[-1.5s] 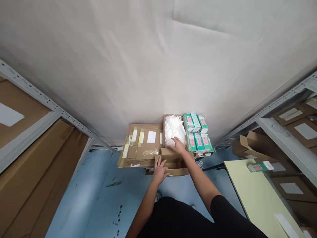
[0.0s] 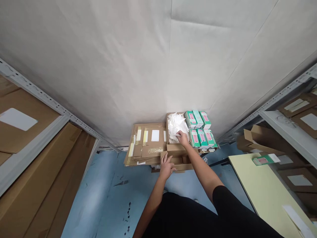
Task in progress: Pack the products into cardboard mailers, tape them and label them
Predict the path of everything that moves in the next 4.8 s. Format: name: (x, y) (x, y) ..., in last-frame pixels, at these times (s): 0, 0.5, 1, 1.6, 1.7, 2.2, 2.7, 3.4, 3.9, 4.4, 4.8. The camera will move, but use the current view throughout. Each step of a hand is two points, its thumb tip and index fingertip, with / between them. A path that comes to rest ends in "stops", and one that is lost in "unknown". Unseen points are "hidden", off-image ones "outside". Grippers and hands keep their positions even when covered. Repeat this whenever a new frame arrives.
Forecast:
small brown cardboard mailer box: (178, 159) (189, 161) (215, 165) (285, 185) (294, 190) (293, 183) (291, 178) (291, 178) (291, 178) (285, 183) (290, 185)
green and pink product carton: (265, 159) (265, 159) (265, 159) (265, 159) (265, 159) (265, 159) (265, 154) (262, 145) (279, 178) (267, 184) (268, 184)
white padding sheet: (177, 136) (190, 151) (217, 167) (290, 189) (300, 195) (298, 184) (298, 176) (298, 176) (298, 176) hidden hidden
left hand: (175, 169)/(175, 167) (184, 171)/(182, 170) (204, 174)/(202, 173) (253, 183)/(252, 182) (259, 186)/(259, 185) (260, 178)/(264, 181) unknown
right hand: (177, 136)/(176, 135) (191, 158)/(189, 157) (214, 162)/(212, 155) (283, 191)/(285, 184) (293, 198)/(296, 193) (298, 192)/(302, 190) (275, 154)/(271, 154) (265, 153)/(272, 152) (289, 187)/(304, 189) (284, 194)/(298, 196) (287, 196)/(297, 196)

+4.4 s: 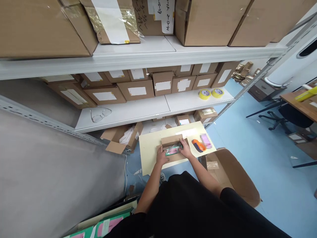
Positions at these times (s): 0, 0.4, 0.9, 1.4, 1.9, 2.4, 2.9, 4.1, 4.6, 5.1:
small brown cardboard mailer box: (173, 149) (174, 149) (179, 169) outside outside outside outside (182, 156) (174, 151) (174, 151)
green and pink product carton: (172, 150) (173, 150) (175, 170) outside outside outside outside (177, 156) (173, 151) (173, 151)
white padding sheet: hidden hidden hidden hidden hidden outside outside (178, 152) (175, 148) (175, 148)
left hand: (169, 160)/(167, 152) (170, 159)/(169, 157) (176, 184)/(176, 181) outside outside outside outside (172, 164)/(173, 162) (162, 156)/(157, 151) (168, 165)/(170, 155)
right hand: (180, 150)/(179, 139) (182, 151)/(179, 142) (182, 168)/(177, 159) outside outside outside outside (193, 156)/(190, 149) (189, 156)/(189, 149) (182, 161)/(181, 147)

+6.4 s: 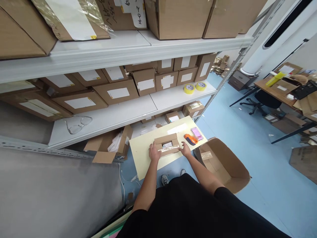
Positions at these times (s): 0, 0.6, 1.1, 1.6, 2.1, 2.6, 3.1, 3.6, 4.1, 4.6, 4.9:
orange and blue tape dispenser: (190, 139) (190, 139) (188, 137) (188, 140) (177, 139) (174, 141) (174, 143) (173, 142) stops
left hand: (159, 150)/(155, 140) (165, 153)/(164, 146) (164, 146)/(160, 143) (169, 154)/(162, 148) unknown
right hand: (179, 147)/(181, 142) (179, 148)/(180, 141) (194, 137)/(192, 137) (190, 141)/(190, 139) (181, 142)/(180, 139) (176, 144)/(175, 142) (175, 147)/(175, 145) (174, 147)/(174, 144) (174, 146)/(173, 144) (173, 142)/(175, 144) (172, 142)/(175, 144)

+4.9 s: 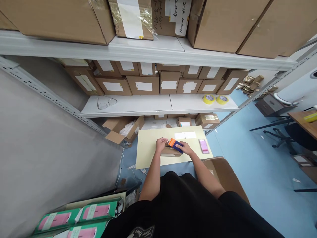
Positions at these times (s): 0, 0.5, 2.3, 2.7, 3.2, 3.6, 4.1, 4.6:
small brown cardboard mailer box: (170, 151) (170, 151) (170, 149) (177, 149) (177, 148) (164, 147) (170, 149) (171, 147)
orange and blue tape dispenser: (175, 145) (177, 148) (174, 147) (181, 148) (201, 150) (171, 144) (174, 145) (190, 150)
left hand: (168, 139)/(167, 140) (150, 142)/(150, 144) (160, 145)/(161, 147) (169, 146)/(165, 145) (167, 147)/(166, 146) (153, 139)/(153, 142) (167, 143)/(163, 142) (166, 141)/(165, 142)
right hand: (176, 145)/(178, 147) (178, 148)/(182, 150) (173, 148)/(178, 149) (178, 149)/(184, 147) (197, 145)/(201, 146) (169, 144)/(176, 144) (171, 146)/(178, 144) (188, 149)/(194, 152)

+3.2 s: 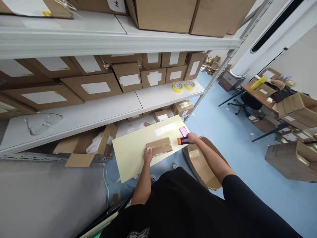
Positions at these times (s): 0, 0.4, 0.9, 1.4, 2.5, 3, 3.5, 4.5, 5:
small brown cardboard mailer box: (159, 147) (145, 151) (152, 150) (153, 148) (154, 149) (143, 152) (136, 155) (139, 152) (143, 150)
orange and blue tape dispenser: (183, 141) (153, 145) (156, 145) (173, 143) (176, 142) (158, 147) (140, 150) (167, 143) (171, 140)
left hand: (150, 148)/(149, 148) (131, 147)/(133, 148) (148, 145)/(144, 145) (147, 143)/(146, 144) (145, 148)/(144, 150) (130, 152)/(129, 155) (132, 151)/(127, 151) (135, 149)/(132, 148) (137, 148)/(133, 147)
right hand: (178, 136)/(182, 136) (150, 146)/(158, 143) (153, 147)/(160, 142) (171, 144)/(177, 144) (173, 144)/(180, 140) (156, 147)/(163, 147) (137, 155)/(144, 147) (168, 145)/(169, 145) (148, 148)/(148, 146)

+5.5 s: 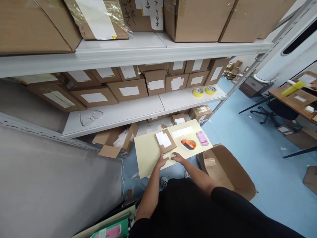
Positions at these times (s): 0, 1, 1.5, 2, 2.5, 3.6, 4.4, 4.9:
white label strip: (182, 132) (183, 130) (185, 128) (196, 126) (208, 124) (198, 126) stops
single white label: hidden hidden hidden hidden (194, 124) (177, 129) stops
left hand: (168, 157)/(161, 150) (177, 133)/(176, 130) (180, 128)/(180, 129) (192, 127)/(189, 127) (193, 124)/(190, 123) (179, 133)/(176, 133) stops
right hand: (173, 157)/(172, 154) (185, 139)/(182, 133) (185, 133)/(183, 130) unknown

